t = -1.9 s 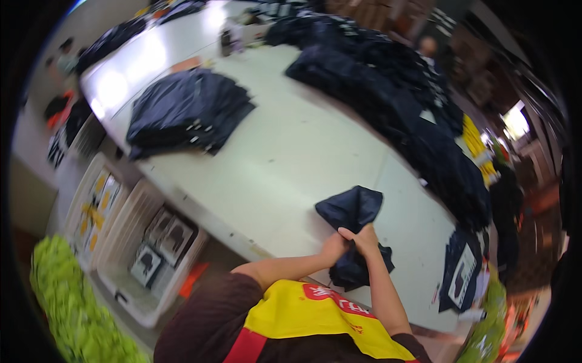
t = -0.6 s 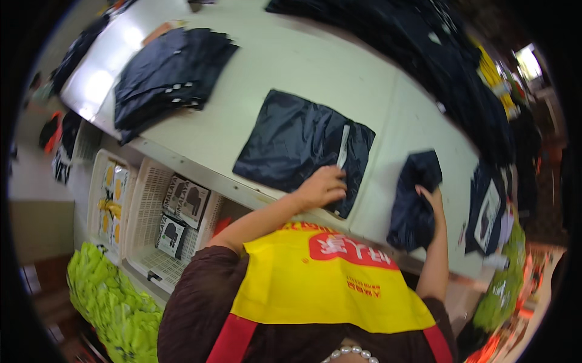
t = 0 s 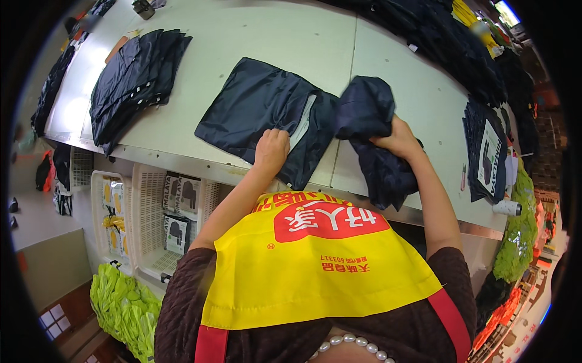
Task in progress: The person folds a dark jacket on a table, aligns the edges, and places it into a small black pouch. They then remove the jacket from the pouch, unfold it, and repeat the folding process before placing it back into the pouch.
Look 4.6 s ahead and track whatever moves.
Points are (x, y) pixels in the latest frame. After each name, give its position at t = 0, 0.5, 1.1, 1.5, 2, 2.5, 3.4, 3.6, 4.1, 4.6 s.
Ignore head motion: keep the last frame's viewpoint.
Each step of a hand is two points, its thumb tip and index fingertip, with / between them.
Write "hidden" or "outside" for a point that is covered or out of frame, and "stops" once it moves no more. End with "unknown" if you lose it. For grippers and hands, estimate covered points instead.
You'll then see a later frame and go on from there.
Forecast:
folded dark navy jacket: (377, 141) (345, 155) (353, 150) (367, 153) (363, 140) (371, 131) (336, 125) (331, 121) hidden hidden
dark zip pouch with HIMALAYA label: (268, 118) (273, 103) (318, 66) (355, 81) (353, 97) (364, 83) (356, 93) (355, 90) (368, 89) (366, 92)
left hand: (287, 141)/(285, 137) (275, 132)/(273, 129) (285, 164)/(272, 130) (305, 158)/(309, 146) (301, 175)/(300, 163) (318, 153)/(307, 162) (349, 158)/(346, 167) (345, 159)/(340, 163) (332, 109)/(338, 99) (371, 97)/(361, 96)
right hand: (374, 139)/(378, 115) (320, 143)/(331, 122) (348, 107)/(345, 89) (363, 133)/(361, 114) (340, 88)/(346, 73) (351, 78)/(356, 64) (330, 145)/(335, 108) (325, 141)/(327, 106) (340, 128)/(355, 117) (348, 112)/(347, 113)

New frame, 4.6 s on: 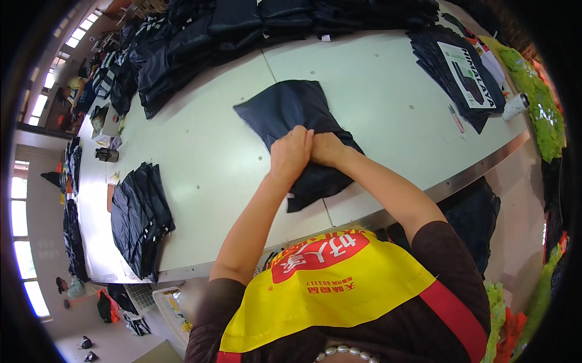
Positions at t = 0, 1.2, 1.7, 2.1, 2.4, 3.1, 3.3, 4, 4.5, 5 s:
dark zip pouch with HIMALAYA label: (298, 138) (290, 142) (294, 146) (296, 156) (293, 155) (287, 150) (283, 145) (278, 145) (269, 146) (264, 150)
left hand: (310, 132)/(303, 137) (332, 148)/(323, 151) (326, 172)/(311, 162) (285, 176)/(283, 165) (271, 170)/(272, 162) (268, 174)/(267, 169) (267, 170)/(268, 163) (304, 167)/(301, 154) (278, 168)/(275, 167) (259, 199)/(258, 191)
right hand: (309, 151)/(310, 151) (276, 135)/(277, 126) (290, 134)/(290, 123) (326, 213)/(300, 174) (315, 182)/(286, 164) (324, 172)/(309, 157) (318, 147)/(311, 140) (323, 154)/(323, 142) (305, 153)/(304, 153) (298, 176)/(268, 160)

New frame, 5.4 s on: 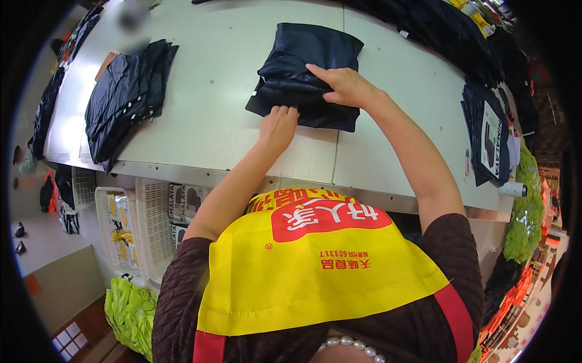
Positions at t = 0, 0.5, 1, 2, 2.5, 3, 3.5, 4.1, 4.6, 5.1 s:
dark zip pouch with HIMALAYA label: (307, 77) (309, 86) (311, 95) (308, 93) (310, 90) (303, 93) (307, 89) (313, 105) stops
left hand: (298, 117)/(292, 112) (291, 138)/(283, 132) (292, 156)/(285, 149) (319, 141)/(316, 134) (294, 132)/(292, 120) (280, 148)/(267, 136) (288, 136)/(287, 129) (313, 145)/(310, 141) (314, 141)/(309, 139) (314, 139)/(308, 136)
right hand: (328, 95)/(311, 68) (314, 119)/(292, 85) (288, 128)/(277, 119) (327, 129)/(327, 82) (318, 124)/(315, 96) (281, 112)/(281, 108) (297, 117)/(295, 114) (356, 133)/(363, 106) (375, 132)/(375, 136) (375, 130)/(375, 135)

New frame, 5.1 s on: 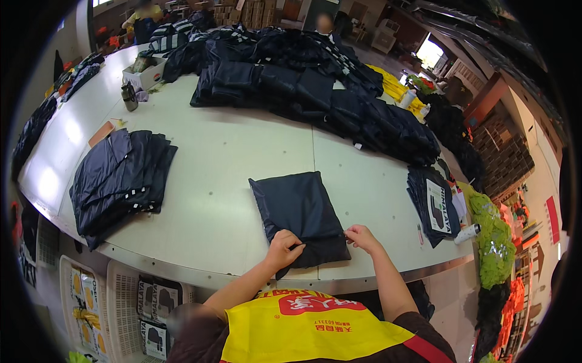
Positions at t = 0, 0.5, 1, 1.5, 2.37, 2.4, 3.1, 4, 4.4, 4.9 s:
dark zip pouch with HIMALAYA label: (298, 219) (301, 222) (305, 218) (303, 219) (302, 221) (303, 221) (303, 225) (310, 222) (305, 229) (301, 239)
left hand: (302, 246)/(298, 244) (302, 247)/(297, 246) (334, 252)/(333, 245) (328, 250)/(330, 244) (327, 252)/(334, 241) (326, 252)/(333, 242) (327, 253)/(329, 243) (328, 250)/(323, 246) (316, 251)/(311, 252) (313, 259)/(306, 261)
right hand: (344, 233)/(344, 236) (349, 235)/(348, 239) (341, 235)/(340, 239) (341, 233)/(337, 237) (339, 238)/(338, 238) (339, 239)/(338, 239) (329, 249)/(327, 254) (334, 248)/(333, 249) (328, 252)/(327, 257) (328, 252)/(327, 260)

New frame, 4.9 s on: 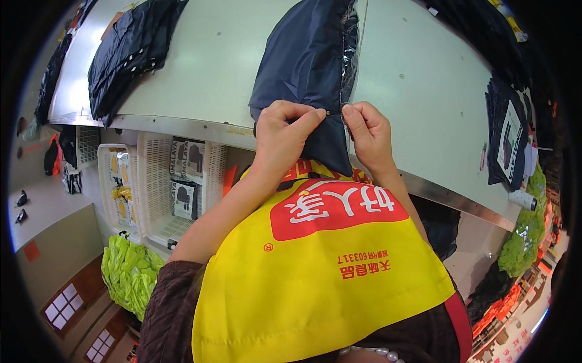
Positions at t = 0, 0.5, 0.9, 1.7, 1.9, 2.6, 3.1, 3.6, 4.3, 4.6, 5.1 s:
dark zip pouch with HIMALAYA label: (307, 80) (317, 85) (323, 90) (326, 90) (319, 89) (304, 104) (313, 99) (315, 100) (339, 106) (315, 119) (326, 101)
left hand: (320, 113)/(313, 116) (309, 115)/(304, 121) (326, 126)/(319, 122) (335, 133)/(335, 128) (321, 134)/(324, 130) (247, 150)/(257, 164) (268, 120)/(266, 134) (271, 124)/(264, 140) (302, 131)/(286, 146) (267, 167)/(262, 178) (325, 95)/(306, 66)
right hand: (346, 109)/(345, 122) (365, 113)/(363, 127) (378, 121)/(378, 132) (361, 132)/(361, 125) (347, 123)/(340, 122) (247, 124)/(248, 115) (266, 113)/(273, 107) (273, 100)/(279, 93) (311, 55)/(313, 54) (322, 54)/(327, 50) (345, 80)/(351, 59)

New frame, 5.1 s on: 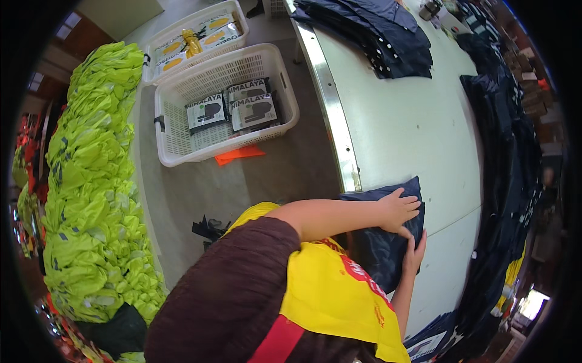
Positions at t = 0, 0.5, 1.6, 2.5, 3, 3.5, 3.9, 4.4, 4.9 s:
dark zip pouch with HIMALAYA label: (387, 227) (379, 225) (373, 190) (206, 123) (206, 123) hidden hidden hidden hidden
loose dark navy garment: hidden hidden hidden hidden (304, 323) (304, 323) (289, 322) (305, 343) (337, 316)
left hand: (407, 237)/(417, 212) (373, 209)/(368, 194) (321, 163)/(316, 155) (181, 147)/(183, 150) (247, 162)/(248, 160) (369, 306)/(378, 308) (376, 288)/(392, 287) (376, 289)/(389, 290) (309, 305)/(306, 300)
right hand: (413, 238)/(426, 232) (415, 247)/(422, 239) (419, 196)/(411, 192) (234, 121)/(241, 117) (294, 241)/(299, 240) (274, 317)/(273, 319) (270, 324)/(266, 330) (293, 357)/(294, 348) outside

